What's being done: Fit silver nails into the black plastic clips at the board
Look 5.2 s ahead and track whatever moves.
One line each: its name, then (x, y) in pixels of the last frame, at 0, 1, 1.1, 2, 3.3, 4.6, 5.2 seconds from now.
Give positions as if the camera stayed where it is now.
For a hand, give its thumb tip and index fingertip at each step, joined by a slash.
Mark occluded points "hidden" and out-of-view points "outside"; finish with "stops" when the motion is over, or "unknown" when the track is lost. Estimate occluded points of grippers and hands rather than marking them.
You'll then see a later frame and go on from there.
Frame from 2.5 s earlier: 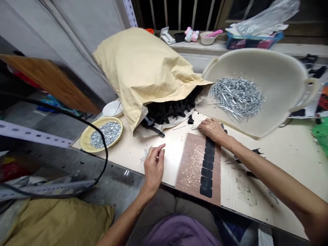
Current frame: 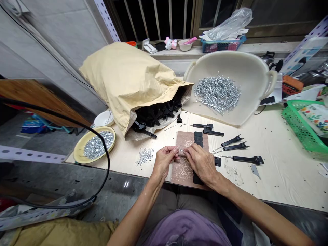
black plastic clip with nail: (206, 158) (201, 160) (201, 159) (207, 154) (213, 153) (217, 158) (219, 160)
left hand: (179, 149)/(178, 150) (183, 150)/(180, 151) (182, 149)/(179, 151) (181, 146)/(179, 148) (193, 145)/(192, 145) (194, 146)/(192, 148) (195, 147)/(193, 149)
right hand: (187, 153)/(186, 153) (187, 153)/(190, 159) (186, 155)/(189, 156) (194, 151)/(190, 149) (203, 151)/(201, 153) stops

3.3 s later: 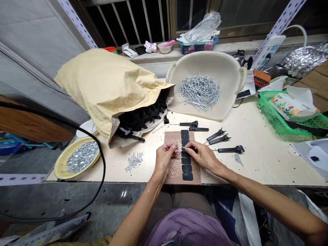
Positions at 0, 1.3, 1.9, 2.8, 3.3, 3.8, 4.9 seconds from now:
black plastic clip with nail: (197, 150) (201, 154) (203, 155) (209, 140) (208, 144) (212, 149) (194, 153)
left hand: (178, 144)/(177, 145) (179, 145)/(178, 147) (180, 146)/(179, 148) (178, 153)/(176, 142) (176, 154)/(175, 142) (176, 153)/(175, 143) (165, 154)/(165, 144)
right hand: (188, 149)/(187, 151) (187, 149)/(188, 154) (186, 149)/(187, 152) (194, 138)/(194, 139) (193, 149)/(192, 152) (197, 153)/(195, 155) (181, 152)/(182, 155)

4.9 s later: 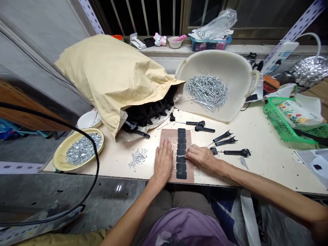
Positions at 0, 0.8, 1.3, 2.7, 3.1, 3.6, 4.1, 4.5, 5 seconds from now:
black plastic clip with nail: (204, 152) (202, 150) (217, 147) (223, 146) stops
black plastic clip with nail: (195, 123) (195, 123) (195, 123) (185, 146) (184, 152) (185, 151) (192, 149) stops
left hand: (171, 152)/(171, 141) (171, 151)/(171, 141) (169, 152)/(170, 141) (147, 150)/(148, 152) (150, 149)/(151, 150) (160, 144)/(160, 145) (166, 145)/(165, 143) (168, 145)/(167, 144) (170, 145)/(168, 146)
right hand: (188, 150)/(188, 154) (189, 154)/(189, 157) (205, 141)/(206, 142) (176, 146)/(171, 143) (173, 151)/(167, 147) (171, 149)/(163, 144) (174, 146)/(174, 147) (176, 146)/(178, 148) (177, 146)/(178, 147)

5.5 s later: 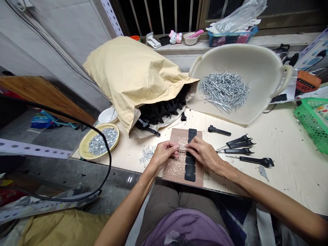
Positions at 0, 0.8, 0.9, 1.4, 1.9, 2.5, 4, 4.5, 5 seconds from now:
black plastic clip with nail: (238, 140) (238, 140) (238, 140) (238, 140) (238, 140) (238, 140) (250, 142) hidden hidden
black plastic clip with nail: (257, 161) (257, 161) (257, 161) (257, 161) (257, 161) (257, 161) (267, 140) outside hidden
black plastic clip with nail: (202, 150) (213, 148) (213, 147) (214, 142) (214, 143) (216, 161) (237, 147) hidden hidden
left hand: (180, 146)/(178, 147) (187, 143)/(188, 148) (186, 143)/(187, 145) (179, 146)/(183, 134) (177, 147)/(182, 133) (176, 147)/(181, 134) (183, 144)/(183, 134) (184, 145)/(184, 136) (181, 147)/(184, 137)
right hand: (187, 149)/(187, 150) (199, 146)/(198, 147) (200, 144)/(199, 144) (202, 144)/(201, 150) (200, 142)/(199, 147) (199, 158)/(198, 164) (244, 141)/(240, 140) outside unknown

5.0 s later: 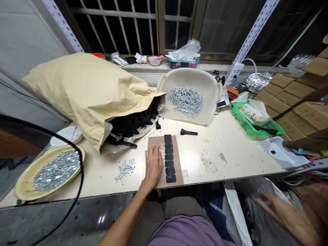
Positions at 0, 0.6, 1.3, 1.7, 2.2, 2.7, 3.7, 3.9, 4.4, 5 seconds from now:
black plastic clip: (189, 133) (189, 133) (189, 133) (188, 133) (156, 133) (151, 143) (116, 170) (121, 163) (126, 153) (119, 150)
black plastic clip: (126, 143) (126, 143) (126, 143) (126, 143) (126, 143) (126, 143) (127, 146) (134, 148) hidden hidden
silver nail: (152, 132) (165, 127) (182, 121) (199, 125) (184, 127) stops
left hand: (159, 154)/(160, 144) (151, 159)/(156, 151) (151, 130)/(154, 128) (183, 132)/(186, 133) (159, 129)/(158, 129) (149, 142)/(151, 128) (121, 158)/(125, 157) (125, 153)/(128, 151) (132, 147)/(132, 147) (128, 144)/(128, 142)

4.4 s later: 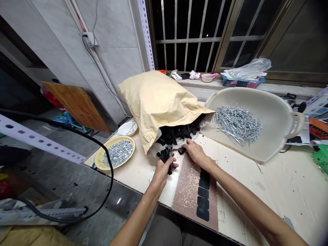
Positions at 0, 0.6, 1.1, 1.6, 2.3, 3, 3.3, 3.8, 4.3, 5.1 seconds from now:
black plastic clip: (166, 158) (163, 152) (178, 147) (209, 163) (222, 168) (217, 161) (199, 143) (210, 147) (202, 144) (203, 143)
silver nail: (258, 167) (258, 167) (265, 164) (269, 163) (294, 152) (235, 143) (230, 138) (223, 129) (213, 124) hidden
silver nail: hidden hidden hidden hidden hidden hidden (234, 140) (228, 136) (213, 146) (209, 141)
left hand: (174, 156)/(173, 154) (173, 153)/(171, 149) (187, 150)/(182, 144) (218, 166)/(213, 156) (224, 173)/(222, 166) (219, 163)/(216, 159) (210, 152)/(210, 149) (221, 160)/(220, 156) (211, 154)/(208, 150) (204, 153)/(206, 150)
right hand: (187, 149)/(184, 149) (178, 142)/(175, 141) (187, 154)/(183, 145) (269, 164)/(270, 167) (264, 152)/(270, 139) (236, 136)/(236, 140) (237, 141)/(233, 136) (226, 141)/(227, 132) (225, 128)/(224, 128) (217, 141)/(214, 143)

